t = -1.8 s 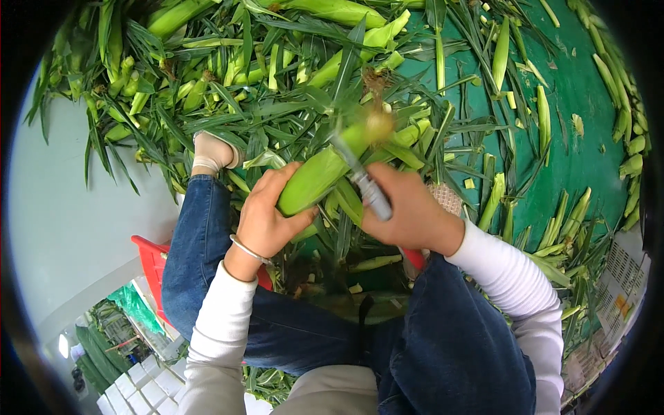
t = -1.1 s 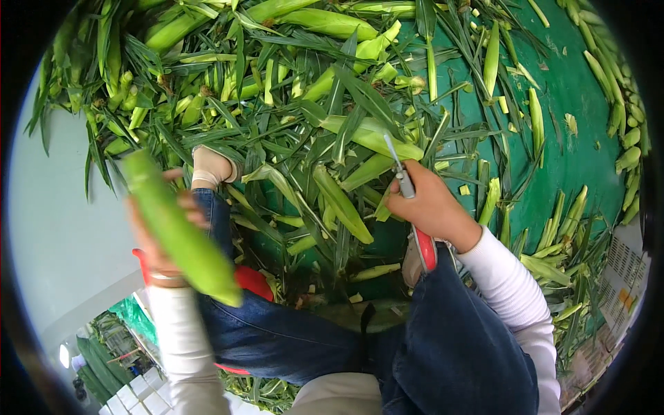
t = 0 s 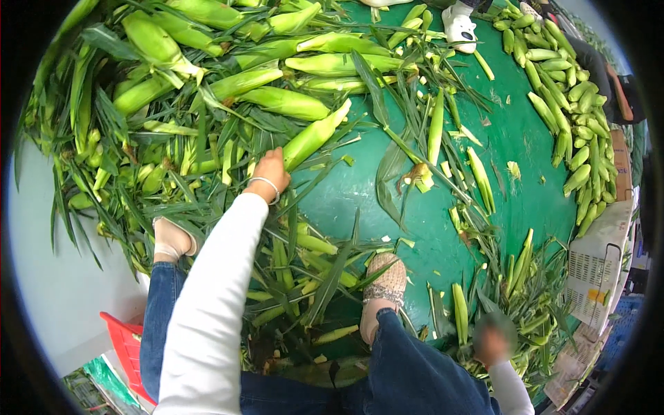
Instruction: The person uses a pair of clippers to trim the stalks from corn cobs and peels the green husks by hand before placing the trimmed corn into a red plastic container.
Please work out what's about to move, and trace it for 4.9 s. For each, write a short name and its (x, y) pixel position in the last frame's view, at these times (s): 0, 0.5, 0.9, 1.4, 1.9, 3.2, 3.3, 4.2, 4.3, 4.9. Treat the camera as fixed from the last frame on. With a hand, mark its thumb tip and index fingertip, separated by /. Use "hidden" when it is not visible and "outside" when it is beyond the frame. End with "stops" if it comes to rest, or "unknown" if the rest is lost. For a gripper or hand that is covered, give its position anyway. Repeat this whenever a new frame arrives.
red-handled clippers: (380, 247) (397, 262) (359, 266) (364, 236) (359, 274) (331, 288) (342, 278) (346, 291) (352, 292) (362, 294)
green corn cob with long pale stalk: (307, 141) (305, 227) (292, 279) (299, 290) (285, 289) (301, 273) (285, 297) (324, 302) (328, 299) (341, 314)
left hand: (286, 176)/(280, 152) (263, 259)/(256, 226) (255, 306)/(247, 273) (271, 328)/(258, 291) (258, 324)/(247, 291) (290, 272)/(285, 256) (281, 271)/(280, 256) (305, 304)/(301, 288) (299, 296)/(298, 315) (328, 325)/(319, 339)
right hand: (481, 342)/(488, 320) (388, 276)/(390, 238) (351, 284)/(346, 260) (343, 252)/(347, 225) (354, 292)/(346, 259) (332, 302)/(326, 274) (333, 297)/(334, 272) (319, 318)/(332, 260) (327, 310)/(343, 259) (345, 332)/(324, 273)

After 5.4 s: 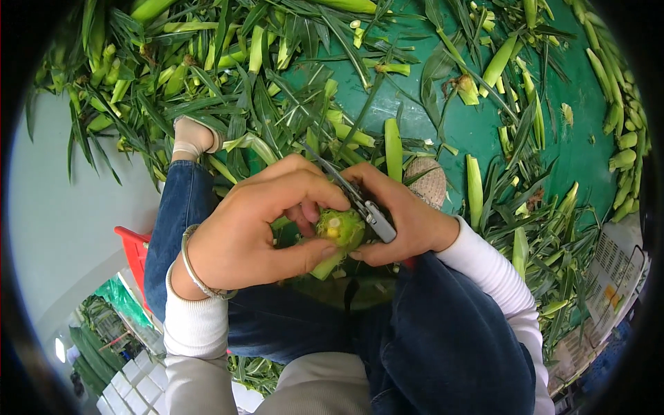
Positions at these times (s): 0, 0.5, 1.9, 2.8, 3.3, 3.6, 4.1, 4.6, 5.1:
red-handled clippers: (375, 218) (373, 224) (345, 175) (487, 192) (478, 175) (470, 162) (451, 132) outside outside
green corn cob with long pale stalk: (339, 230) (332, 239) (198, 239) hidden hidden hidden hidden hidden hidden
green corn cob: hidden hidden hidden (95, 29) (95, 20) (132, 26) (210, 51) (228, 69) (228, 69)
bunch of loose husks and leaves: hidden hidden (305, 172) (467, 200) hidden hidden hidden hidden hidden
left hand: (329, 249)/(340, 213) (308, 222)/(325, 207) (132, 265)/(129, 237) (125, 283)/(112, 275) (118, 39)/(101, 30) (117, 15)/(91, 17) (184, 18)/(159, 9) outside outside
right hand: (356, 258)/(337, 186) (357, 260)/(336, 193) (345, 195)/(336, 158) (483, 217)/(490, 200) (525, 264)/(539, 243) (498, 223)/(517, 195) (437, 163)/(461, 119) outside outside

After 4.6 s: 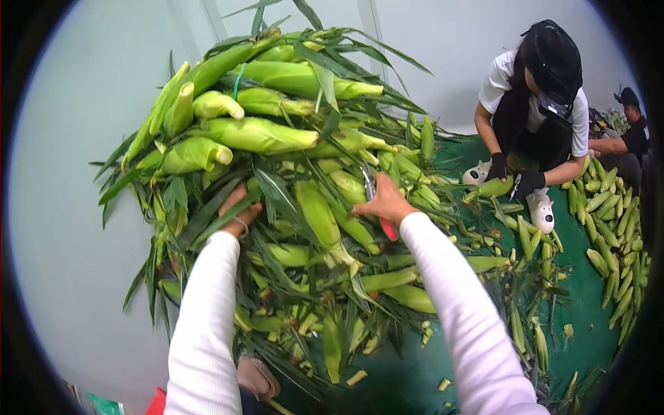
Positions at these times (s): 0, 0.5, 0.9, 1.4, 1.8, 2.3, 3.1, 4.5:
red-handled clippers: (372, 195) (374, 219) (402, 344) (472, 399) hidden hidden outside outside
tied bundle of unhusked corn: (254, 130) (250, 138) (255, 171) (358, 359) stops
green corn cob: hidden hidden hidden hidden (291, 410) (291, 410) outside outside
left hand: (261, 204)/(256, 182) (270, 225)/(268, 219) (337, 364)/(329, 354) (295, 405)/(286, 395) outside outside outside/(227, 414) outside
right hand: (356, 214)/(377, 182) (353, 236)/(375, 206) (381, 336)/(388, 312) (462, 394)/(469, 382) outside/(485, 414) outside/(506, 409) outside outside

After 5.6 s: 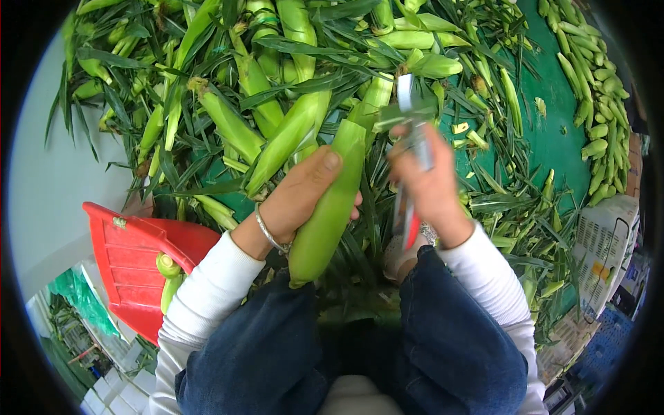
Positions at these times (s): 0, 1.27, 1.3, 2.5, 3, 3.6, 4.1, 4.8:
red-handled clippers: (418, 150) (388, 192) (388, 194) (402, 170) (361, 196) (357, 208) (368, 198) (388, 194)
green corn cob: (230, 124) (215, 117) (200, 115) (238, 169) (270, 167) (295, 186) (271, 178) hidden
left hand: (336, 155)/(355, 168) (207, 112)/(195, 105) (196, 115)/(181, 106) (158, 162)/(187, 143) (299, 161)/(284, 135) (290, 136)/(304, 131) (243, 126)/(290, 128) (264, 161)/(255, 145)
right hand: (395, 157)/(396, 139) (370, 209)/(379, 187) (370, 210)/(380, 188) (403, 148)/(392, 144) (356, 214)/(349, 169) (349, 217)/(349, 180) (355, 212)/(355, 165) (371, 209)/(376, 172)

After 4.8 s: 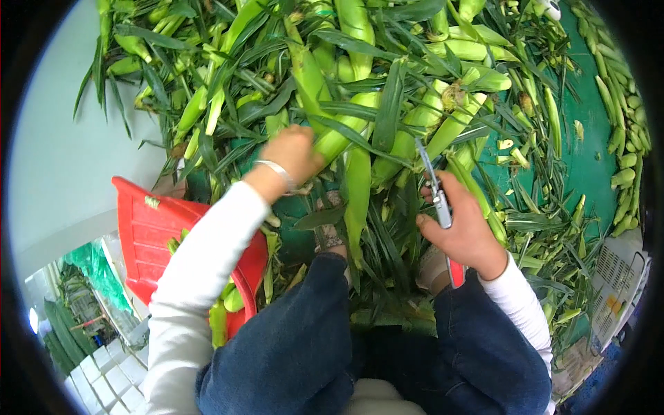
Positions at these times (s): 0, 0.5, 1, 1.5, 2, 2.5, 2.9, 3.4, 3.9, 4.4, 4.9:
red-handled clippers: (441, 205) (425, 209) (443, 210) (437, 205) (428, 213) (415, 198) (422, 211) (416, 215) (444, 197) (457, 202) (430, 211)
green corn cob: (342, 132) (333, 164) (351, 194) (375, 163) (328, 157) (323, 145) (311, 155) (342, 193) (327, 217) (149, 238) hidden
left hand: (313, 156)/(305, 139) (290, 220)/(286, 169) (289, 234)/(299, 182) (288, 142)/(283, 118) (273, 125)/(318, 112) (268, 135)/(294, 130) (310, 132)/(321, 135) (367, 200)/(356, 159) (354, 208)/(352, 194) (120, 162)/(122, 176) (328, 92)/(299, 89)
right hand: (424, 219)/(432, 182) (413, 228)/(415, 184) (430, 211)/(423, 192) (408, 237)/(415, 199) (417, 227)/(424, 204) (398, 215)/(398, 180) (409, 229)/(403, 191) (400, 227)/(406, 203) (423, 207)/(428, 186) (435, 216)/(444, 204) (408, 226)/(413, 209)

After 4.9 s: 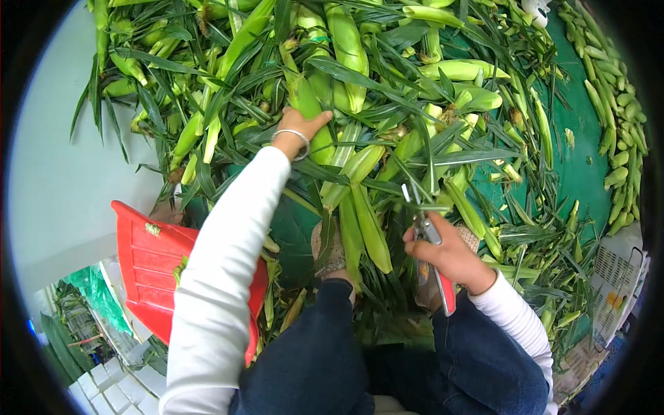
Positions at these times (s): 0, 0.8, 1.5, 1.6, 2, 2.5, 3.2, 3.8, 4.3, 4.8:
red-handled clippers: (430, 233) (401, 241) (389, 236) (398, 230) (399, 249) (412, 212) (393, 234) (419, 234) stops
green corn cob: (310, 116) (409, 201) (354, 205) (353, 215) (320, 161) (352, 192) (336, 203) (308, 227) hidden hidden
left hand: (327, 116)/(299, 113) (260, 186)/(273, 159) (277, 168)/(300, 159) (270, 175)/(294, 159) (216, 165)/(234, 141) (284, 178)/(303, 177) (324, 176)/(322, 178) (312, 197)/(323, 191) (248, 135)/(251, 129) (335, 94)/(317, 82)
right hand: (409, 249)/(413, 232) (385, 240)/(372, 227) (378, 261)/(381, 216) (386, 261)/(385, 219) (391, 269)/(386, 239) (393, 226)/(394, 202) (389, 249)/(384, 196) (401, 247)/(401, 209) (409, 255)/(410, 210) (408, 255)/(412, 214)

